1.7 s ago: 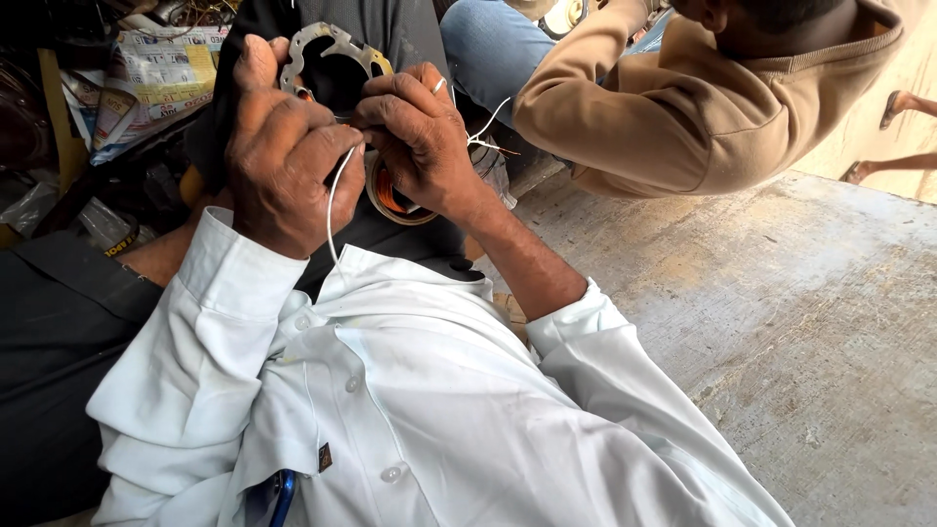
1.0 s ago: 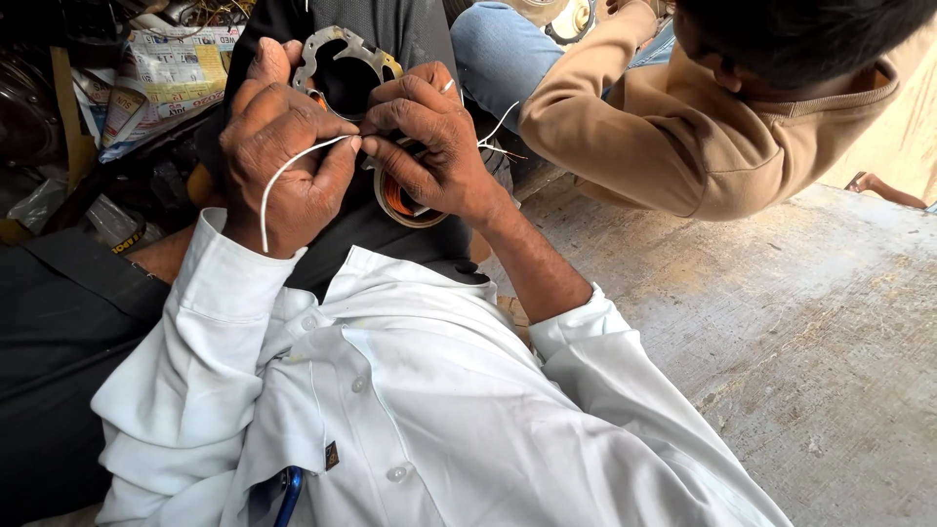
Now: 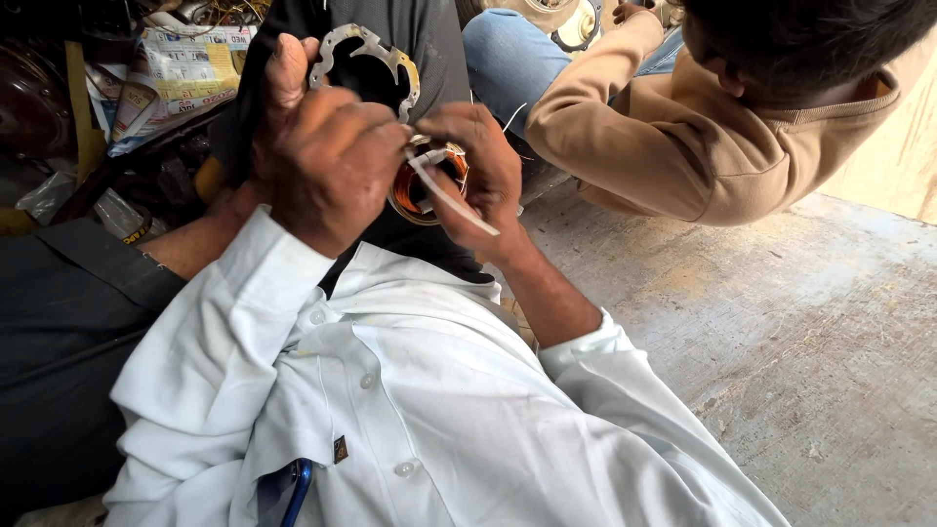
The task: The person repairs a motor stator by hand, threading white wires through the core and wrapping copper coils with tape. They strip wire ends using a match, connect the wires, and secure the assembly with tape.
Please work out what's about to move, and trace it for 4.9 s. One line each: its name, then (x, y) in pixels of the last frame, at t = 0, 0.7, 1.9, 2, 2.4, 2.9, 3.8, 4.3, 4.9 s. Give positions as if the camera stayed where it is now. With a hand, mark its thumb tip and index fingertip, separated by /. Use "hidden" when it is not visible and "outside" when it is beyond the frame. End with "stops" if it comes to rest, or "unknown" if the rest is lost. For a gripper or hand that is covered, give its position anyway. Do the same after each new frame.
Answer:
white wire sleeve: (447, 198) (501, 172) (501, 172) (501, 172) (468, 187) (497, 136) (519, 150) (505, 143) (490, 158)
left hand: (397, 139)/(399, 135) (400, 151)/(405, 120) (320, 80)/(356, 61) (362, 118)/(387, 109) (396, 137)/(395, 130) (398, 138)/(389, 132) (395, 134)/(382, 133) (389, 133)/(380, 135) (386, 133)/(382, 136)
right hand: (428, 162)/(421, 124) (655, 103)/(573, 38) (513, 67)/(500, 35) (456, 111)/(464, 74) (409, 149)/(408, 131) (414, 139)/(425, 110) (416, 138)/(430, 122) (417, 139)/(423, 118) (409, 149)/(414, 144)

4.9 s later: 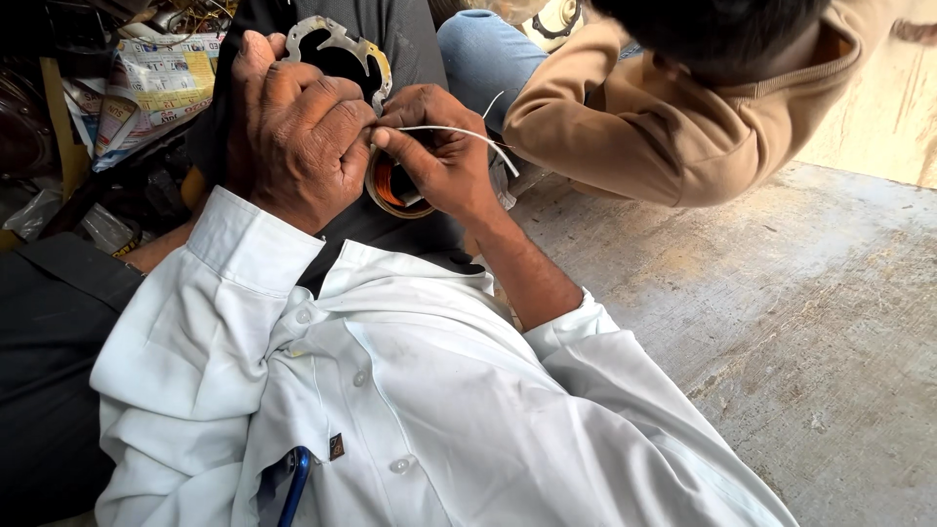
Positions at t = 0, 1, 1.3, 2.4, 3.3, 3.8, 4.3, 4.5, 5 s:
white wire sleeve: (457, 130) (445, 101) (464, 116) (486, 157) (496, 112) (483, 113) (476, 104) (474, 99) (464, 94)
left hand: (361, 120)/(357, 123) (363, 126)/(352, 125) (373, 134)/(361, 129) (371, 109)/(370, 118) (390, 112)/(373, 118) (355, 108)/(352, 106) (355, 99)/(346, 108) (356, 98)/(353, 102) (356, 93)/(347, 99)
right hand: (384, 134)/(390, 129) (380, 144)/(376, 118) (399, 130)/(400, 122) (427, 129)/(423, 128) (430, 117)/(428, 108) (419, 115)/(419, 105) (410, 115)/(412, 103) (403, 114)/(404, 103) (396, 110)/(397, 100)

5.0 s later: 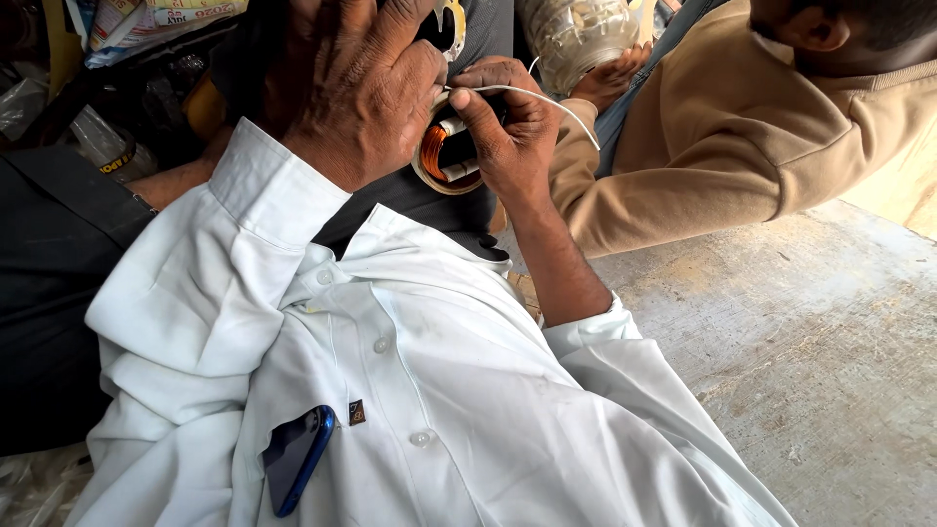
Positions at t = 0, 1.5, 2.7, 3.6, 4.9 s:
white wire sleeve: (539, 97) (464, 90) hidden (530, 146) (533, 161)
left hand: (425, 73)/(414, 77) (411, 86)/(407, 89) (427, 79)/(396, 89) (500, 139)/(510, 118) (519, 167)/(523, 154)
right hand: (458, 96)/(460, 85) (453, 92)/(460, 84) (441, 85)/(446, 76) (538, 180)/(541, 149) (543, 166)/(541, 166)

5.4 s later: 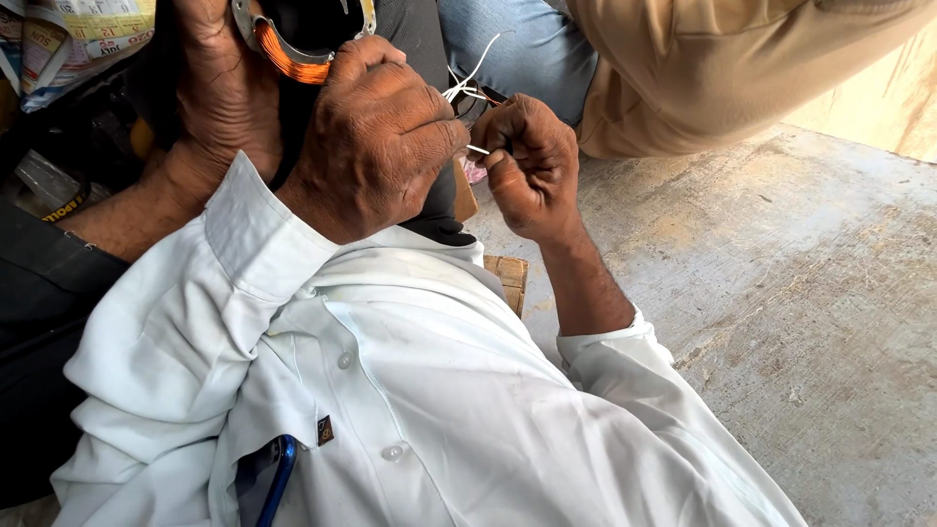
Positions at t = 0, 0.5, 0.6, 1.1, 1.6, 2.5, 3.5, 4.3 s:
metal motor stator with copper coil: (305, 26) (305, 26) (305, 26) (305, 26) (305, 26) (305, 26) (281, 70) (206, 186)
white wire sleeve: (477, 149) (460, 131) (463, 132) (471, 180) (366, 170) (361, 123) (375, 188) (496, 331)
left hand: (448, 134)/(453, 142) (435, 123)/(436, 116) (437, 129)/(435, 123) (448, 175)/(453, 160) (376, 162)/(368, 147) (368, 133)/(359, 123) (267, 111)/(331, 79) outside
right hand: (492, 151)/(500, 154) (480, 148)/(484, 135) (480, 145)/(484, 135) (486, 176)/(488, 182) (462, 204)/(467, 202) (376, 92)/(375, 73) (276, 151)/outside (269, 226)/(225, 83)

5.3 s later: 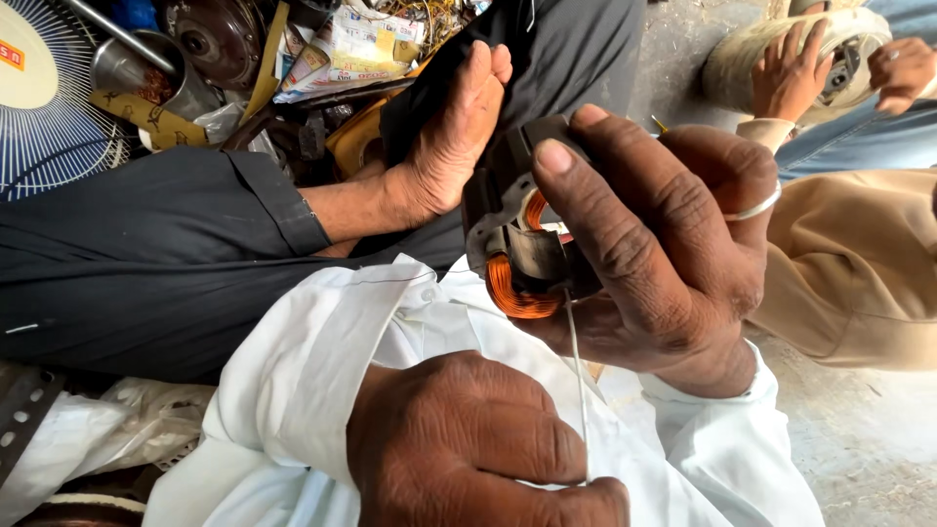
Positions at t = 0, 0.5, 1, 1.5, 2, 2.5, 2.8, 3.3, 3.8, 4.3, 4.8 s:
metal motor stator with copper coil: (530, 222) (552, 207) (548, 68) (534, 77) (523, 79) (534, 97) (543, 58) stops
white wire sleeve: (578, 381) (538, 283) (490, 165) (486, 148) (478, 165) (533, 209) (534, 204) (581, 176) (622, 152) (641, 186) (630, 169)
left hand: (480, 72)/(515, 80) (575, 365)/(583, 330) (538, 119)/(547, 118) (545, 124)/(544, 125) (536, 139)/(543, 126) (552, 166)/(551, 163) (552, 168)/(559, 154) (535, 161)/(557, 127) (588, 167)/(611, 147) (625, 191)/(638, 175) (605, 185)/(621, 149)
right hand: (512, 223)/(552, 148) (530, 219)/(593, 129) (511, 128)/(586, 16) (532, 157)/(561, 120) (529, 158)/(556, 126) (551, 162)/(559, 149) (572, 156)/(572, 111) (573, 168)/(577, 152) (655, 157)/(654, 172) (687, 165)/(688, 177) (628, 185)/(649, 192)

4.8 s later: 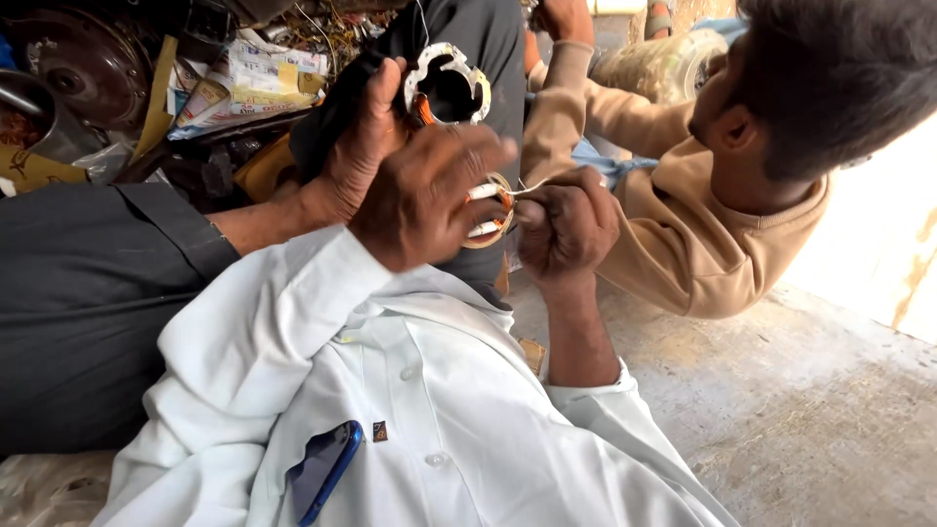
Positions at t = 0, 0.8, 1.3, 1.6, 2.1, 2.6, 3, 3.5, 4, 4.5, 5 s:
white wire sleeve: (522, 182) (494, 154) (498, 143) (495, 135) (477, 130) (481, 135) (451, 173) (455, 176) (415, 158) (428, 184) (430, 189)
left hand: (502, 199)/(509, 165) (510, 211)/(518, 195) (519, 207)/(526, 193) (513, 191)/(527, 182) (474, 187)/(474, 176) (474, 190)/(466, 201) (461, 184)/(446, 185) (449, 224)/(445, 224) (386, 193)/(376, 188) (253, 169)/(225, 166) (340, 174)/(329, 176)
right hand: (521, 196)/(542, 201) (511, 198)/(525, 204) (523, 204)/(536, 206) (546, 196)/(547, 205) (458, 183)/(463, 167) (451, 194)/(453, 175) (459, 173)/(453, 162) (449, 128)/(452, 115) (443, 136)/(445, 118) (430, 174)/(424, 166) (456, 123)/(449, 98)

